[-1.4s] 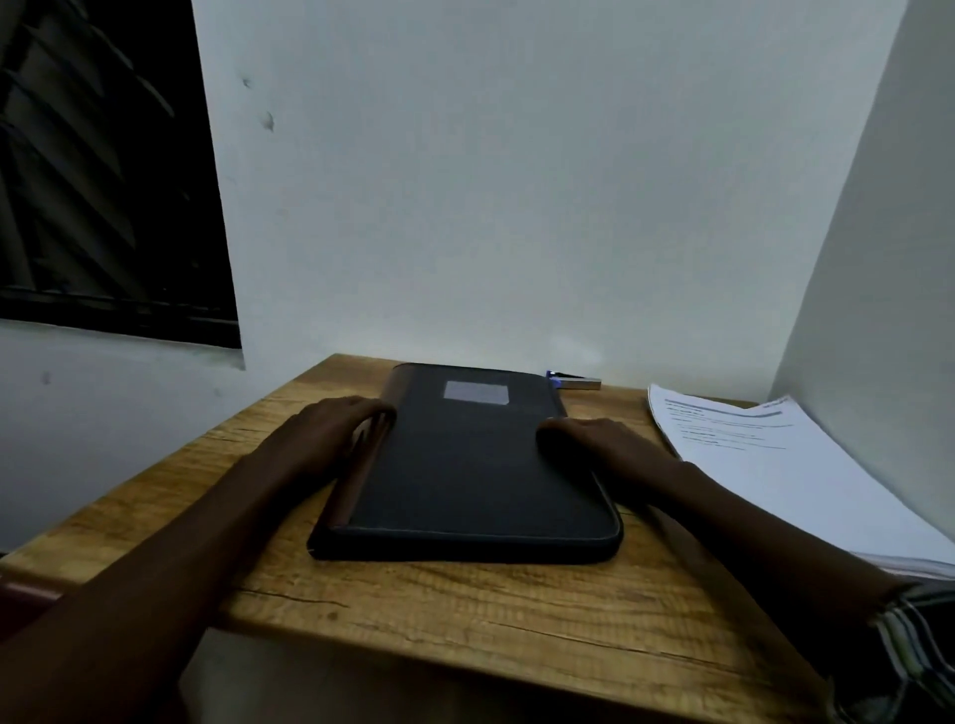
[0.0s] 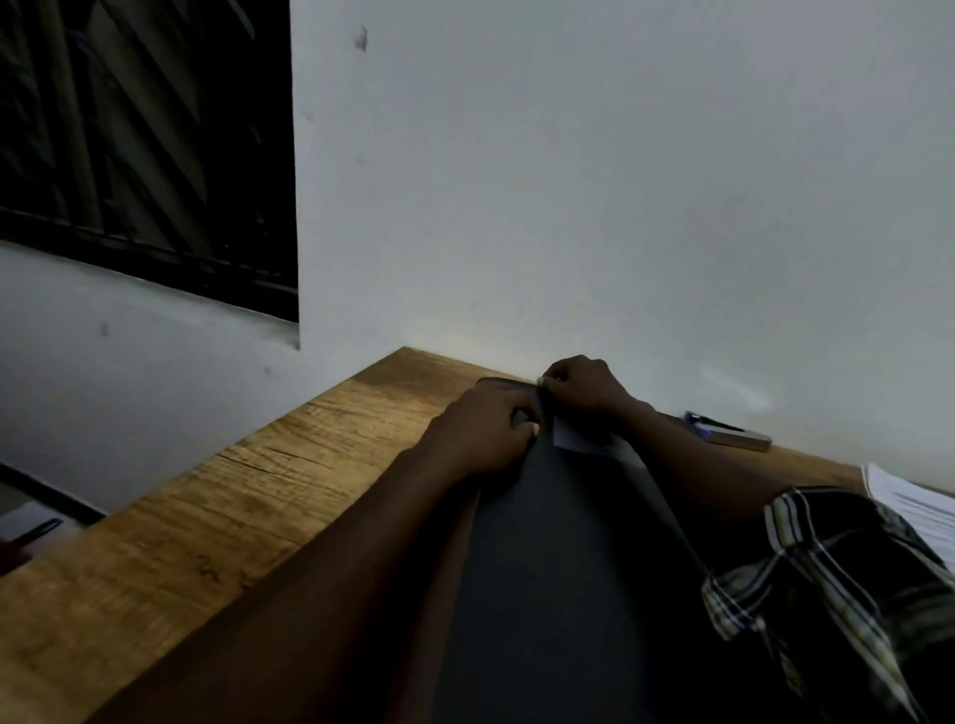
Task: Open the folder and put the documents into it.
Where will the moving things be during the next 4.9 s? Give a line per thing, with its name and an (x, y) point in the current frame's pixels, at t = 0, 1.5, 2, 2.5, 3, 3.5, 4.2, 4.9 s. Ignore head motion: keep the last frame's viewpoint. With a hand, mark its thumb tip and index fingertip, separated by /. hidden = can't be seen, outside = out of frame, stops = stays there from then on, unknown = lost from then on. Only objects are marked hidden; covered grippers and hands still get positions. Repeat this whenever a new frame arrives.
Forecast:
black zip folder: (549, 560) (566, 559) (578, 559) (579, 554) (580, 546) (596, 555) (620, 587) (629, 595)
left hand: (533, 423)/(540, 417) (534, 424)/(539, 425) (531, 422)/(539, 422) (527, 420)/(532, 416) (528, 418)/(527, 411) (545, 445)/(541, 425) (569, 482)/(565, 451) (573, 487)/(561, 452)
right hand: (543, 379)/(541, 390) (653, 402)/(665, 415) (711, 430)/(713, 444) (716, 455)/(714, 470) (766, 521)/(757, 535) (818, 618)/(810, 632) outside outside

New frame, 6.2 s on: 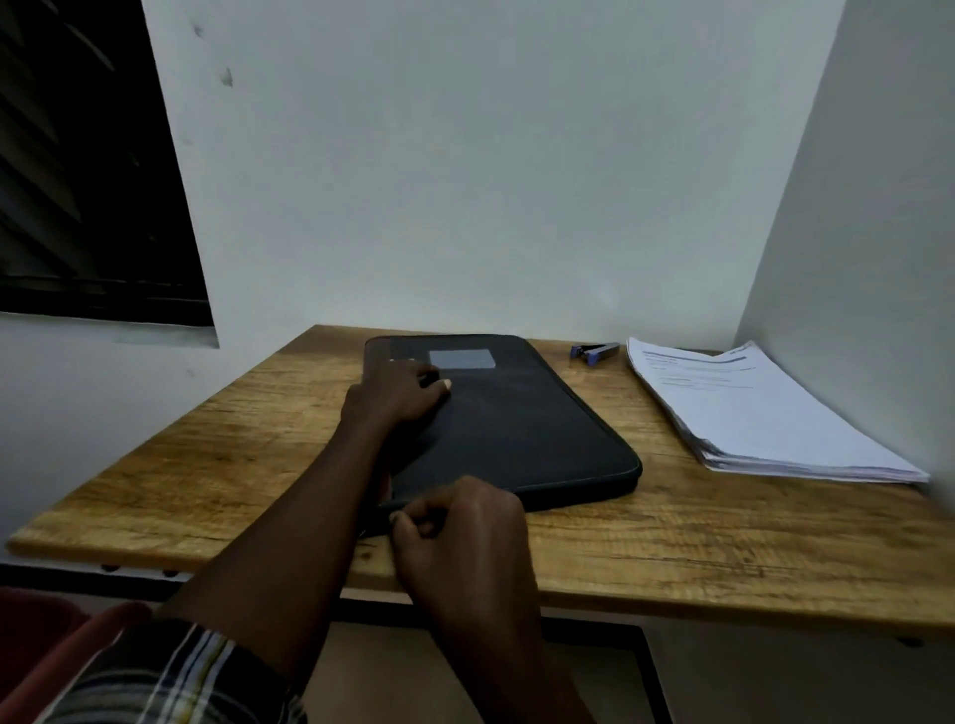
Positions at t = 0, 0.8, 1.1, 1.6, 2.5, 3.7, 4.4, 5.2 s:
black zip folder: (489, 418) (493, 423) (531, 428) (525, 407) (403, 431) (396, 434) stops
left hand: (449, 380)/(434, 365) (461, 370)/(433, 365) (494, 374)/(468, 371) (494, 269)/(479, 288) (229, 296)/(218, 283) (458, 367)/(436, 347) (512, 376)/(491, 360) (645, 353)/(628, 348)
right hand: (396, 506)/(397, 521) (564, 373)/(593, 413) (590, 373)/(625, 405) (590, 260)/(585, 271) (297, 287)/(289, 278) (493, 380)/(504, 367) (562, 353)/(567, 343) (696, 368)/(709, 370)

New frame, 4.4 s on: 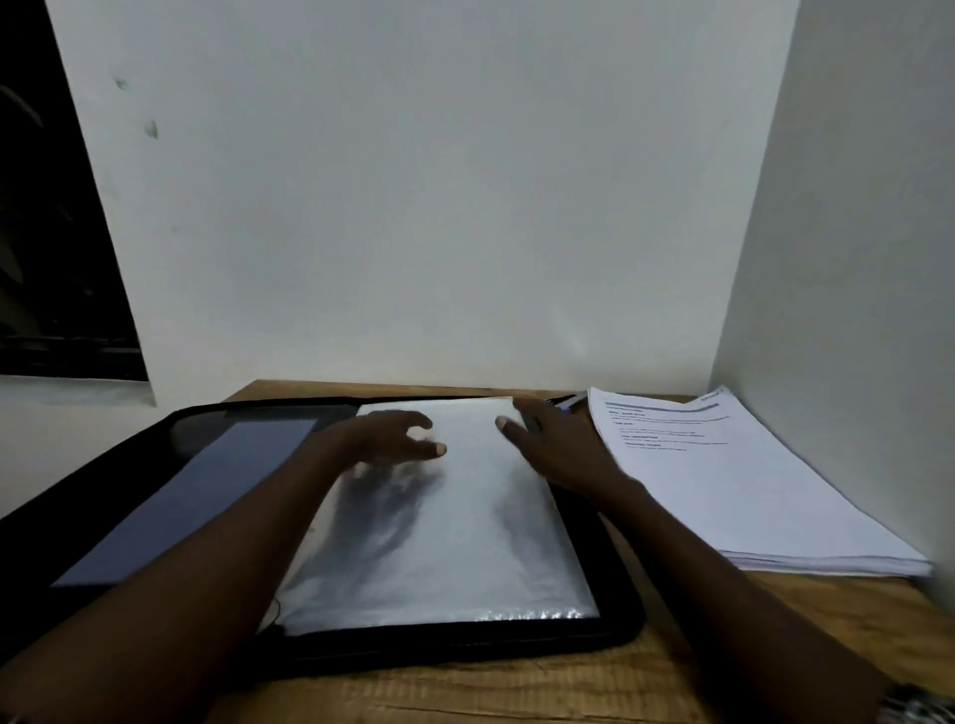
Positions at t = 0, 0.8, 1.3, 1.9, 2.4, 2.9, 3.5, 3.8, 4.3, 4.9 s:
printed paper sheets: (724, 475) (716, 480) (670, 458) (608, 382) (501, 352) (539, 344) (542, 331) (544, 331) (573, 306) (445, 239)
clear plastic sleeve: (445, 508) (445, 508) (445, 508) (445, 508) (445, 508) (452, 505) (455, 501) (455, 500) (458, 502) (458, 483)
left hand: (446, 446)/(430, 423) (602, 410)/(586, 404) (594, 410)/(599, 399) (525, 358)/(532, 352) (402, 327)/(422, 350) (448, 407)/(436, 393) (440, 418)/(433, 411) (440, 407)/(425, 395) (445, 408)/(448, 399) (459, 416)/(470, 396)
right hand: (499, 420)/(511, 404) (658, 429)/(677, 427) (665, 408)/(695, 387) (662, 364)/(649, 366) (543, 359)/(548, 361) (567, 371)/(565, 371) (575, 354)/(576, 357) (576, 350)/(577, 356) (602, 330)/(592, 342) (473, 243)/(489, 242)

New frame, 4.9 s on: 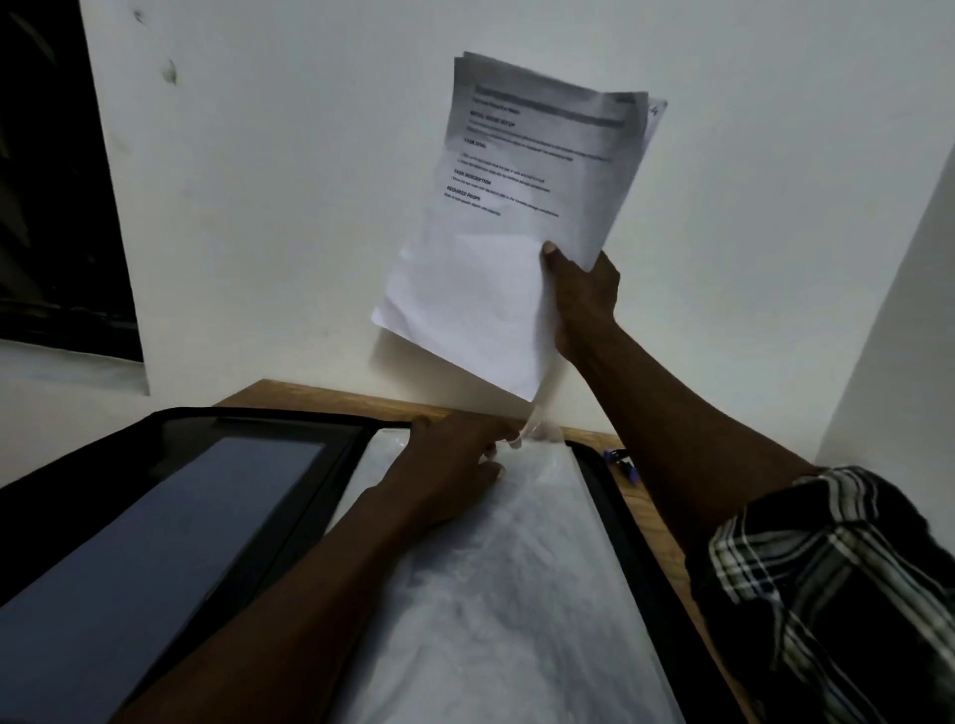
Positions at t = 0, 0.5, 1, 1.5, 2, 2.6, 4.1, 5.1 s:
printed paper sheets: (515, 231) (499, 316) (498, 326) (479, 329) (483, 317) (519, 379) (501, 400) (511, 450)
clear plastic sleeve: (500, 575) (490, 578) (478, 581) (472, 582) (473, 580) (465, 613) (452, 617) (463, 613)
left hand: (500, 463)/(517, 437) (459, 445)/(458, 420) (423, 434)/(411, 436) (403, 433)/(405, 430) (428, 439)/(421, 432) (447, 472)/(442, 459) (419, 448)/(408, 454) (485, 463)/(487, 466)
right hand: (544, 242)/(561, 243) (534, 316)/(550, 313) (533, 376)/(532, 360) (525, 369)/(525, 355) (528, 357)/(529, 342) (554, 417)/(560, 408) (555, 415)/(553, 414) (581, 413)/(581, 425)

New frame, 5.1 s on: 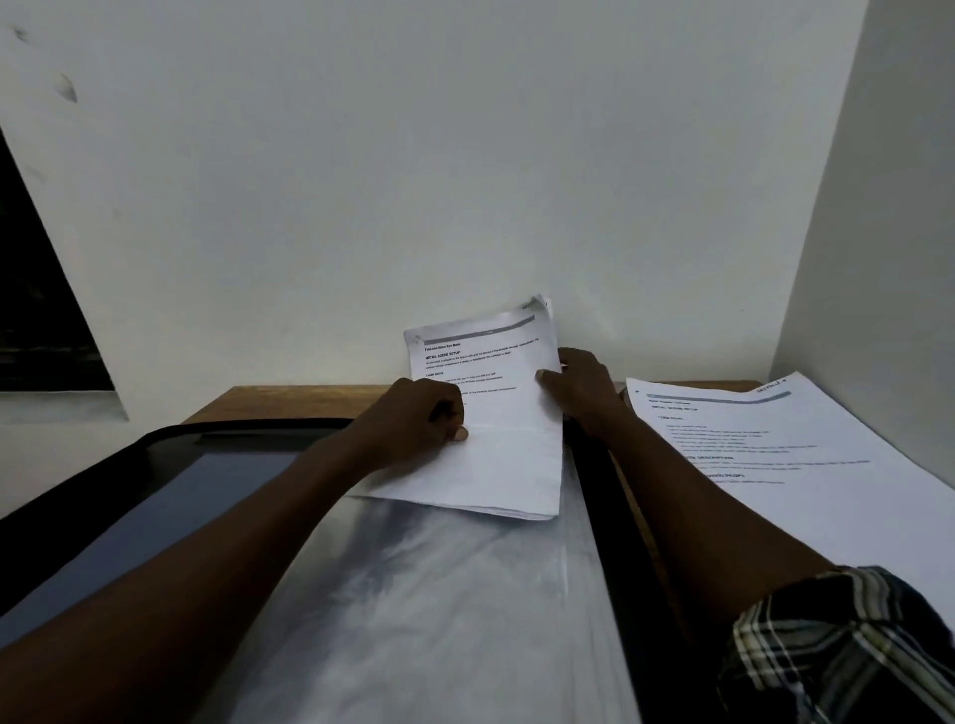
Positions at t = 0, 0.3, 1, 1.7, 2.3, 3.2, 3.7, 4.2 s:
printed paper sheets: (477, 413) (461, 444) (466, 497) (466, 531) (444, 566) (463, 546) (411, 518) (190, 521)
clear plastic sleeve: (440, 567) (445, 567) (453, 557) (462, 553) (453, 565) (474, 542) (428, 507) (219, 513)
left hand: (451, 429)/(450, 431) (451, 420)/(448, 425) (463, 424)/(455, 422) (465, 424)/(451, 426) (441, 397)/(438, 409) (439, 381)/(422, 397) (335, 362)/(332, 362) (9, 437)/(56, 424)
right hand: (536, 367)/(541, 379) (518, 403)/(525, 400) (516, 400)/(526, 397) (520, 406)/(525, 412) (485, 379)/(529, 417) (512, 368)/(556, 372) (491, 359)/(359, 458) (78, 594)/(138, 541)

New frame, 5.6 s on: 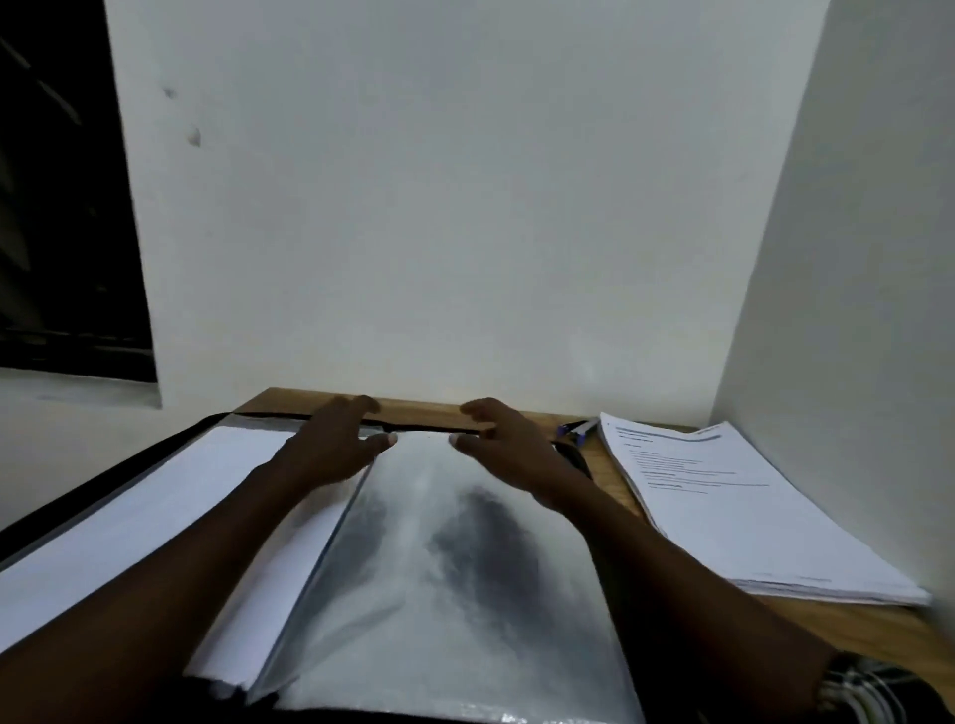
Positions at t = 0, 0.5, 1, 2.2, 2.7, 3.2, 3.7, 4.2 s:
printed paper sheets: (724, 500) (724, 500) (711, 511) (716, 510) (710, 509) (681, 485) (685, 486) (680, 479)
left hand: (392, 436)/(374, 411) (604, 431)/(594, 419) (616, 426)/(593, 406) (619, 432)/(619, 430) (648, 431)/(634, 428) (609, 433)/(603, 418) (609, 429)/(598, 414) (608, 431)/(590, 411)
right hand: (448, 437)/(459, 410) (667, 448)/(685, 437) (660, 448)/(677, 451) (702, 464)/(732, 464) (701, 462)/(731, 463) (741, 460)/(754, 447) (745, 437)/(744, 447) (753, 431)/(744, 424)

